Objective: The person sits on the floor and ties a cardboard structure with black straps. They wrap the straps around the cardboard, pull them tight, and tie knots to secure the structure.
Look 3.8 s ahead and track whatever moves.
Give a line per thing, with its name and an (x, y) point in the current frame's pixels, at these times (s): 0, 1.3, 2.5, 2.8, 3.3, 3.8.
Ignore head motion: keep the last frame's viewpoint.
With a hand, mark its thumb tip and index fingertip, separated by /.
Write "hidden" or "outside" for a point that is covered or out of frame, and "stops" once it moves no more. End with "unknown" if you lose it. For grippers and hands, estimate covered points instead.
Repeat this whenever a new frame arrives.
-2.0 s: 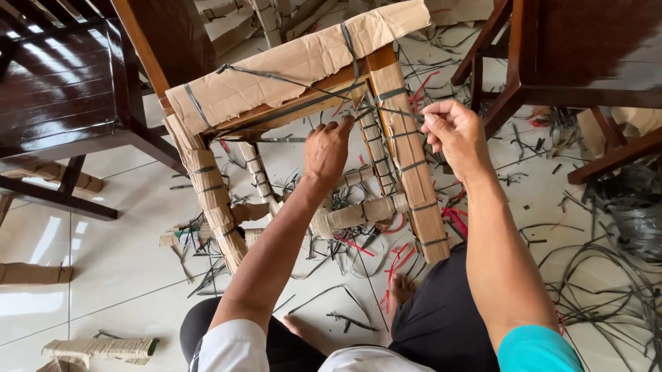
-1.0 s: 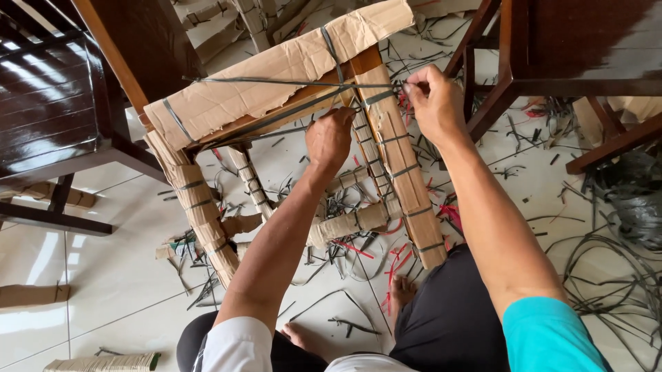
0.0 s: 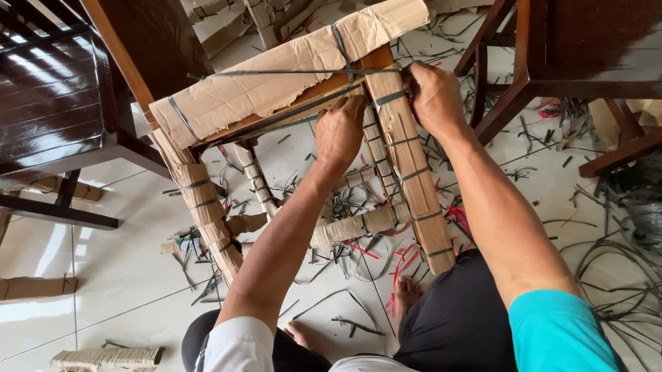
cardboard-wrapped wooden chair: (288, 88) (275, 88) (263, 86) (259, 86) (253, 85) (250, 84)
black plastic strap: (300, 71) (282, 61) hidden hidden hidden hidden
left hand: (364, 102)/(365, 100) (376, 49)/(394, 27) (405, 56)/(417, 7) (412, 34)/(407, 26) (410, 32)/(388, 35) (390, 6)/(395, 7)
right hand: (419, 72)/(411, 91) (417, 57)/(406, 58) (406, 56)/(404, 50) (407, 58)/(401, 55) (407, 41)/(398, 43) (405, 39)/(391, 36)

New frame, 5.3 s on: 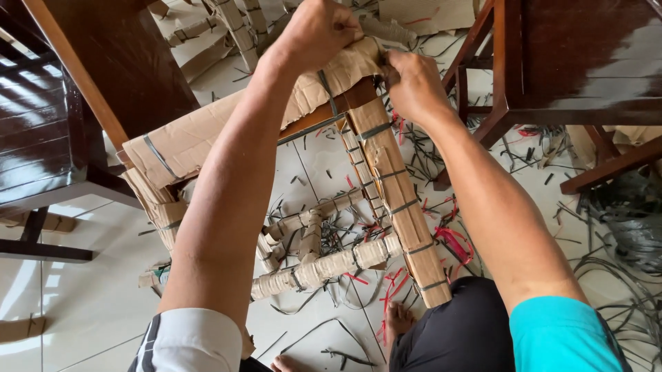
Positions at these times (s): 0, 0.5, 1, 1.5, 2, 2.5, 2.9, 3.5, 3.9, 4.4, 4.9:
cardboard-wrapped wooden chair: (215, 129) (206, 122) (224, 123) (237, 117) (263, 116) (267, 119) (283, 162) (304, 218) (294, 207) (282, 174) (277, 197)
black plastic strap: hidden hidden hidden hidden hidden hidden (269, 125) (331, 184) (331, 188) (304, 193) (290, 249)
left hand: (357, 34)/(355, 41) (371, 28)/(367, 49) (383, 25)/(382, 36) (371, 38)/(366, 56) (199, 167)/(175, 151) (207, 244)/(200, 248) (209, 283)/(204, 286) (239, 343)/(210, 348) (236, 334)/(206, 342) (225, 273)/(190, 274) (229, 279)/(215, 265)
right hand: (396, 79)/(377, 70) (393, 81)/(375, 74) (402, 80)/(379, 68) (396, 76)/(390, 89) (393, 86)/(374, 87) (401, 88)/(383, 86) (428, 142)/(410, 132) (467, 221)/(462, 203) (462, 230)/(461, 220) (404, 235)/(406, 231) (385, 280)/(392, 285)

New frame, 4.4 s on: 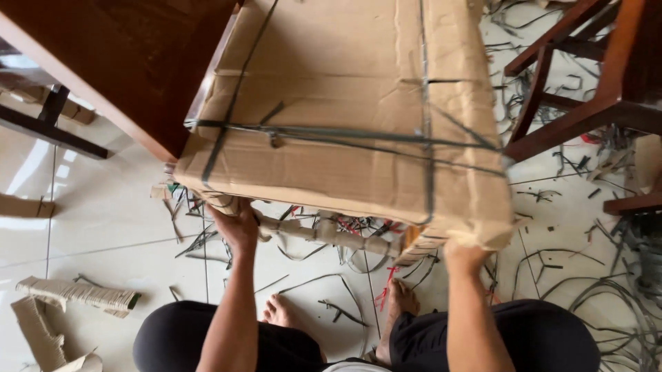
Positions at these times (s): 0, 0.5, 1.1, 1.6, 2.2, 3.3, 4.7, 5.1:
cardboard-wrapped wooden chair: (331, 109) (318, 131) (320, 131) (321, 136) (318, 131) stops
black plastic strap: (352, 135) (327, 196) (331, 204) (330, 214) (334, 209) stops
left hand: (243, 201)/(209, 192) (248, 207)/(236, 190) (267, 247)/(247, 241) (448, 285)/(466, 226) (455, 235)/(457, 219) (440, 228)/(444, 221) (445, 222)/(444, 214) (437, 195)/(433, 191)
right hand: (449, 206)/(455, 202) (416, 247)/(424, 253) (455, 214)/(449, 212) (452, 222)/(447, 218) (456, 222)/(449, 219) (448, 222)/(441, 221) (433, 226)/(434, 225) (456, 220)/(451, 222)

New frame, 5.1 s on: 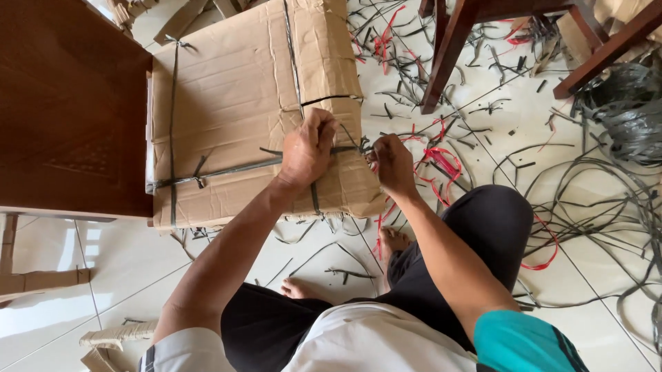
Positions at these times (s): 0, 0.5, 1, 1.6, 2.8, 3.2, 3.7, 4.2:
black plastic strap: (259, 164) (234, 170) stops
black plastic strap: hidden (225, 120) (235, 105) (211, 87) (263, 91) (268, 86) (276, 80) (275, 74)
left hand: (335, 124)/(332, 122) (296, 58)/(293, 62) (312, 43)/(313, 43) (294, 11)/(305, 11) (378, 75)/(364, 83) (369, 65)/(361, 76) stops
right hand: (379, 144)/(376, 147) (395, 84)/(388, 90) (371, 41)/(367, 55) (378, 42)/(374, 56) (373, 62)/(379, 68) (385, 54)/(392, 63) (401, 67)/(403, 73) (408, 126)/(404, 123)

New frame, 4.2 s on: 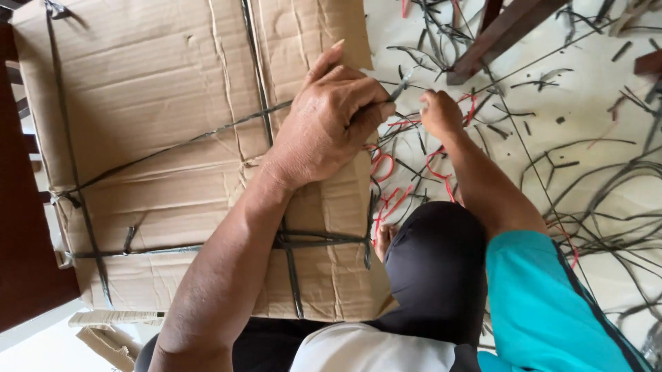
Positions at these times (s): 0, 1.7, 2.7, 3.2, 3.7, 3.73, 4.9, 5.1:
black plastic strap: (222, 129) (197, 153) (226, 168) (224, 159) (205, 160) (203, 160) (215, 149) (211, 145)
black strap offcut: hidden outside (564, 69) (505, 87) (469, 106) (467, 104) (506, 104) hidden
left hand: (391, 105)/(373, 119) (390, 107)/(380, 113) (395, 115)/(379, 122) (395, 113)/(377, 124) (392, 115)/(391, 119) (394, 116)/(391, 119) (394, 117)/(390, 115) (385, 111)/(385, 113)
right hand: (426, 107)/(422, 100) outside (552, 84)/(540, 109) (518, 116)/(491, 115) (473, 127)/(458, 130) (470, 129)/(454, 133) (510, 120)/(501, 117) (454, 119)/(446, 127)

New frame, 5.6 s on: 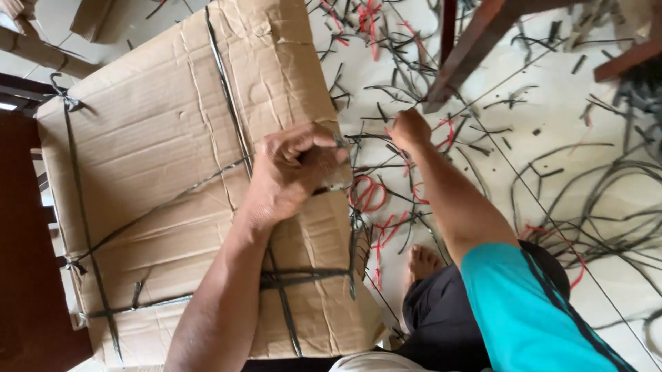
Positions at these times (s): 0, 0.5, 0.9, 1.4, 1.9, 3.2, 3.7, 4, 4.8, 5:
black plastic strap: (197, 186) (203, 150) (203, 156) (185, 187) (178, 205) (186, 201) (188, 208) (188, 210) (192, 210) (194, 206)
black strap offcut: hidden (412, 79) (409, 83) (417, 61) (405, 83) (358, 128) (359, 144) (360, 144) (368, 135) (377, 133)
left hand: (344, 154)/(340, 154) (340, 140)/(341, 141) (344, 141)/(343, 146) (335, 147)/(337, 150) (330, 147)/(333, 153) (348, 137)/(346, 130) (353, 149)/(359, 140) (353, 148)/(359, 139) (357, 146)/(354, 147) (364, 141)/(361, 146)
right hand: (397, 125)/(400, 124) (408, 100)/(415, 84) (407, 102)/(407, 96) (407, 90)/(410, 72) (420, 91)/(419, 50) (366, 140)/(367, 129) (363, 152)/(367, 140) (362, 151)/(365, 139) (361, 150)/(367, 144) (366, 150)/(370, 148)

